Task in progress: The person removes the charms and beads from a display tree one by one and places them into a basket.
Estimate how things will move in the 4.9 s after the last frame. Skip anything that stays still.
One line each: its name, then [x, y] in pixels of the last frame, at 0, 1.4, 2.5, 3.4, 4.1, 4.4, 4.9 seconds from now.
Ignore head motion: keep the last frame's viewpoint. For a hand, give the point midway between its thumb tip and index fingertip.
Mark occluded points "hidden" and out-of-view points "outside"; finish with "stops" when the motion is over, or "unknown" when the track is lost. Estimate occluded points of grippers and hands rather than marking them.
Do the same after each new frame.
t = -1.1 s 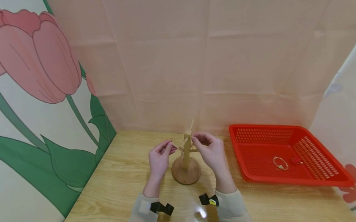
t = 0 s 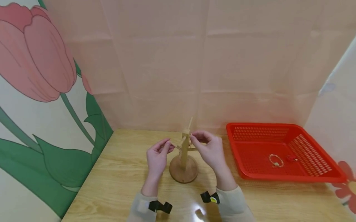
pink bead bracelet with pink charm: [190, 140] [190, 139] [189, 134] [189, 127] [189, 126] stops
right hand: [197, 136] [197, 134] [197, 130] [198, 123] [198, 121] stops

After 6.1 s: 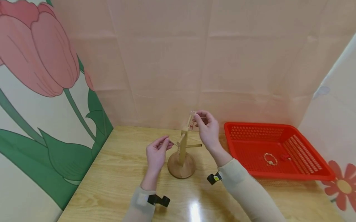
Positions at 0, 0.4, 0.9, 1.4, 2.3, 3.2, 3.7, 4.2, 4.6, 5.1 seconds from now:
pink bead bracelet with pink charm: [193, 118] [198, 118] [205, 120] [222, 123] [242, 134] [248, 147] [248, 151] [250, 153] stops
right hand: [201, 114] [206, 114] [214, 116] [231, 119] [251, 131] [256, 142] [256, 147] [257, 148] [260, 150] [267, 148]

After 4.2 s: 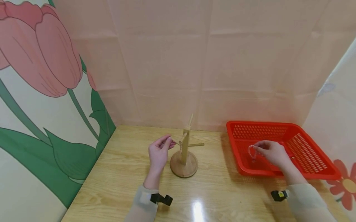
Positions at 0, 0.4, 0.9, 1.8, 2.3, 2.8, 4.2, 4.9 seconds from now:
wooden display tree: [184, 151] [184, 151] [185, 151] [184, 151] [184, 151] [186, 150] [189, 147] [193, 147]
left hand: [178, 137] [178, 137] [178, 137] [178, 137] [177, 137] [178, 139] [186, 149] [194, 153]
right hand: [260, 148] [264, 149] [270, 147] [271, 145] [269, 142] [256, 137] [212, 143] [217, 144]

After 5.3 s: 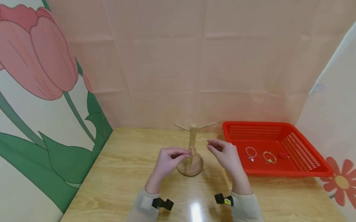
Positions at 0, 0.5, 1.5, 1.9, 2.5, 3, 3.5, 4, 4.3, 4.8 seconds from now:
left hand: [195, 154] [181, 134] [183, 124] stops
right hand: [214, 145] [206, 147] [200, 148] [200, 148] [201, 149] [203, 150] [203, 152] [203, 154] [202, 154] [204, 151]

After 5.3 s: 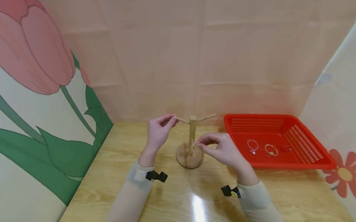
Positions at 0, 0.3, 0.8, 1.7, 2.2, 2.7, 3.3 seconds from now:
pale bead bracelet with gold charm: [196, 150] [199, 145] [213, 137] [239, 135] [242, 141] [244, 145] hidden
right hand: [205, 145] [208, 142] [223, 134] [248, 132] [252, 138] [253, 141] unknown

